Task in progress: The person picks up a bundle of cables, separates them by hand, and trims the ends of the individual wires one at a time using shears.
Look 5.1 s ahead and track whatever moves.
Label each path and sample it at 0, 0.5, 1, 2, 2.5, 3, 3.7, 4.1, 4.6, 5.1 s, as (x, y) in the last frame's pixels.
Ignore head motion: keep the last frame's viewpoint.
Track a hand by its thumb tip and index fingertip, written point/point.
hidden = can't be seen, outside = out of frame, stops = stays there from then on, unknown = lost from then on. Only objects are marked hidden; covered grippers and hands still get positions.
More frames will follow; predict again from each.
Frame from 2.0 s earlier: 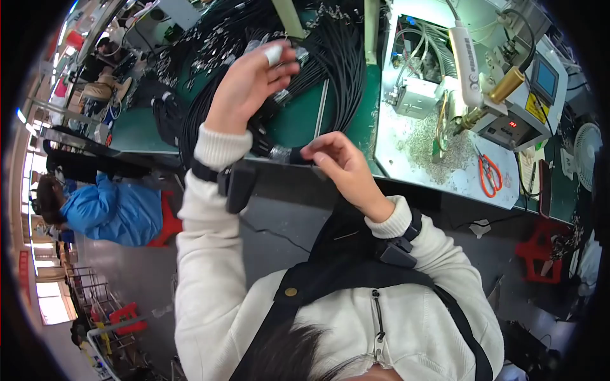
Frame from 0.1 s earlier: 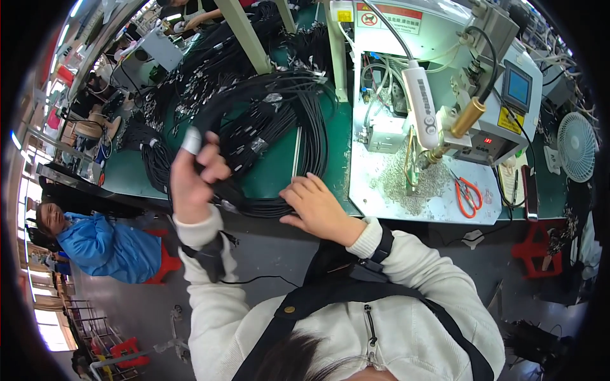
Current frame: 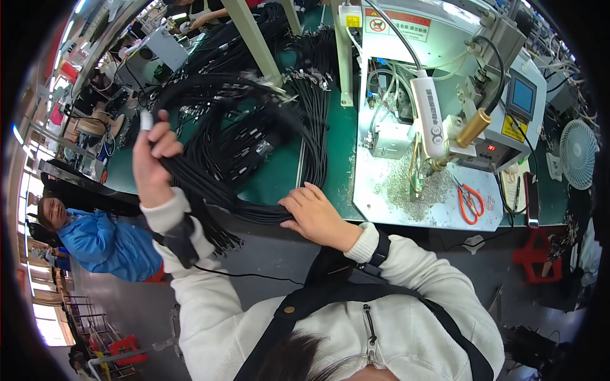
bundle of black cables with metal connectors: (234, 206) (235, 199) (248, 212) (275, 237) (285, 239) (269, 222) (271, 217) (284, 221) (295, 225) (279, 220)
left hand: (151, 121)/(165, 114) (113, 147)/(119, 137) (115, 182)/(119, 173) (313, 245)/(315, 228) (323, 248)/(329, 237) (312, 233)/(320, 221) (376, 253)/(381, 237) (378, 256)/(384, 242) (389, 259)/(393, 248) (396, 258)/(400, 247)
right hand: (286, 224)/(285, 202) (292, 216)/(291, 197) (306, 211)/(302, 195) (310, 258)/(301, 245) (346, 249)/(337, 237) (355, 242)/(345, 235) (352, 257)/(340, 256) (385, 265)/(382, 249) (408, 250)/(413, 233) (416, 269)/(426, 230)

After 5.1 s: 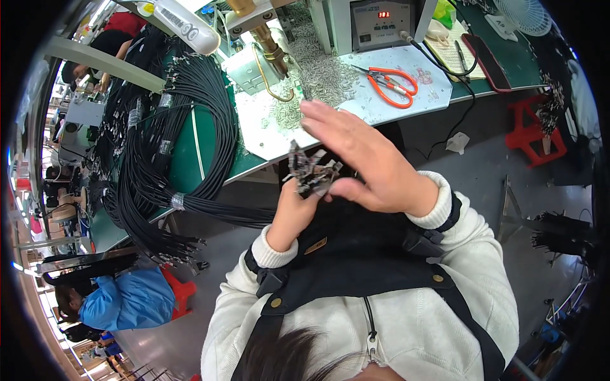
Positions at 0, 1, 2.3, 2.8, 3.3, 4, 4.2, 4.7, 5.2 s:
bundle of black cables with metal connectors: (178, 201) (162, 210) (174, 204) (164, 211) (165, 202) (168, 194) (170, 190) (172, 191) (176, 186)
orange-handled shears: (386, 83) (384, 85) (338, 161) (344, 150) (333, 143) (334, 164) (329, 159) (330, 163) (320, 164)
left hand: (328, 186)/(328, 172) (264, 164)/(267, 155) (324, 177)/(322, 164) (296, 167)/(295, 159) (286, 169)/(283, 159) (287, 168)/(279, 157) (292, 161)/(284, 150) (286, 161)/(282, 152) (285, 148)/(284, 139)
right hand: (323, 189)/(305, 134) (404, 99)/(402, 82) (309, 165)/(302, 143) (317, 146)/(313, 142) (298, 151)/(295, 144) (305, 156)/(301, 147) (304, 154)/(302, 146) (306, 161)/(315, 159) (308, 168)/(326, 172)

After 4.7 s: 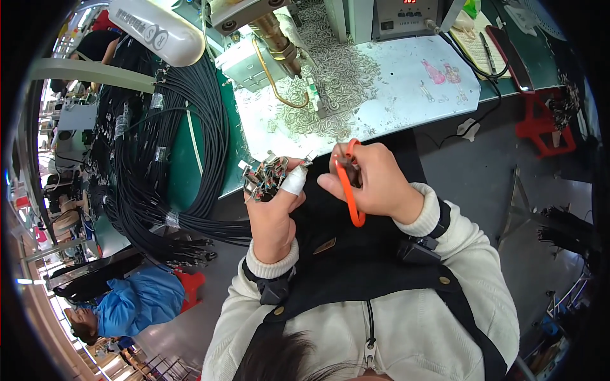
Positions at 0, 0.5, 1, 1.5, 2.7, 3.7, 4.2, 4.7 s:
bundle of black cables with metal connectors: (173, 220) (175, 214) (174, 204) (175, 191) (172, 218) (172, 214) (177, 210) (177, 207)
orange-handled shears: (349, 177) (337, 173) (333, 80) (333, 85) (353, 175) (357, 170) (366, 162) (334, 179)
left hand: (299, 176)/(294, 164) (296, 158)/(295, 147) (290, 102)/(295, 100) (288, 103)/(293, 106) (307, 179)/(310, 162) (316, 174)/(307, 161) (309, 170)/(302, 162) (302, 161)/(296, 154)
right hand: (322, 175)/(331, 170) (323, 179)/(342, 182) (314, 87)/(329, 97) (313, 93)/(325, 98) (331, 160)/(321, 141) (325, 164)/(327, 159) (325, 168)/(330, 162) (323, 189)/(342, 178)

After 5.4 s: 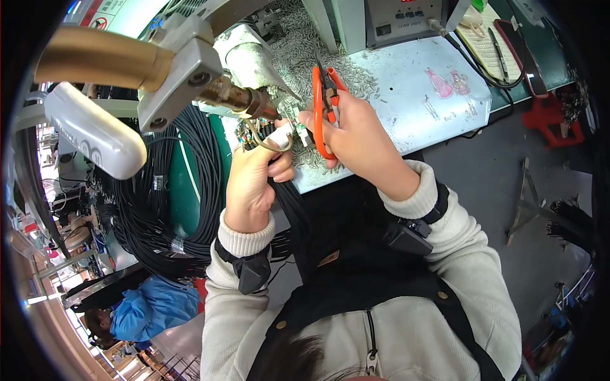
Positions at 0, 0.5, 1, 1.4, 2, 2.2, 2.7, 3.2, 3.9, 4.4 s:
bundle of black cables with metal connectors: (177, 245) (178, 242) (173, 258) (172, 272) stops
orange-handled shears: (324, 103) (325, 101) (343, 150) (364, 175) (320, 218) (320, 215) (373, 199) (356, 189) (350, 205) (351, 192)
left hand: (279, 130)/(283, 124) (277, 135)/(277, 132) (288, 185)/(295, 175) (286, 222)/(293, 210) (314, 235)/(318, 222) (315, 230)/(318, 216) (329, 211)/(332, 202) (319, 210)/(320, 198) (309, 198)/(307, 195) (310, 203)/(301, 194)
right hand: (301, 116)/(316, 119) (300, 118)/(316, 121) (315, 164)/(326, 162) (345, 182)/(369, 170) (310, 244)/(328, 217) (309, 237)/(330, 212) (341, 198)/(344, 185) (331, 193)/(331, 190) (337, 200)/(321, 187) (325, 194)/(324, 186)

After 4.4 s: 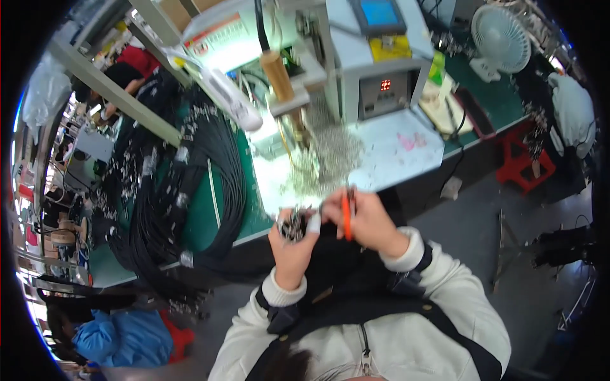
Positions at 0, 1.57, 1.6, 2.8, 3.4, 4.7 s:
bundle of black cables with metal connectors: (187, 258) (211, 237) (210, 237) (206, 232) (202, 243) (209, 237)
orange-handled shears: (347, 210) (340, 218) (343, 213) (328, 157) (335, 195) (341, 217)
left hand: (317, 219)/(311, 212) (301, 196)/(300, 189) (300, 191)/(301, 184) (299, 173)/(299, 172) (310, 215)/(312, 206) (309, 213)/(305, 207)
right hand: (329, 210)/(328, 206) (325, 215)/(333, 222) (326, 209)/(333, 215) (317, 164)/(319, 166) (325, 206)/(324, 194) (323, 216)/(333, 212)

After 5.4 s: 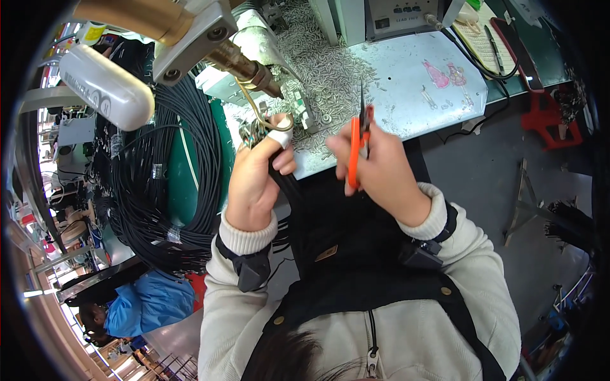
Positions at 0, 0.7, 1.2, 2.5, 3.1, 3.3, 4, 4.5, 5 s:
bundle of black cables with metal connectors: (174, 234) (173, 222) (171, 232) (172, 242) (173, 241) (172, 241) (175, 235) (176, 228) (175, 224)
orange-handled shears: (360, 139) (317, 93) (328, 107) (359, 171) (356, 185) (340, 193) (360, 139) (351, 106) (325, 88)
left hand: (285, 130)/(288, 122) (278, 122)/(279, 118) (278, 135)/(283, 129) (305, 190)/(292, 182) (303, 191)/(298, 179) (299, 192)/(293, 178) (284, 127)/(289, 120) (273, 120)/(282, 114) (272, 112)/(284, 112)
right hand: (326, 146)/(336, 153) (303, 104)/(308, 106) (308, 119)/(314, 122) (318, 184)/(317, 176) (319, 185)/(322, 176) (322, 205)/(334, 185) (330, 150)/(335, 162) (326, 113)/(328, 120) (303, 101)/(312, 107)

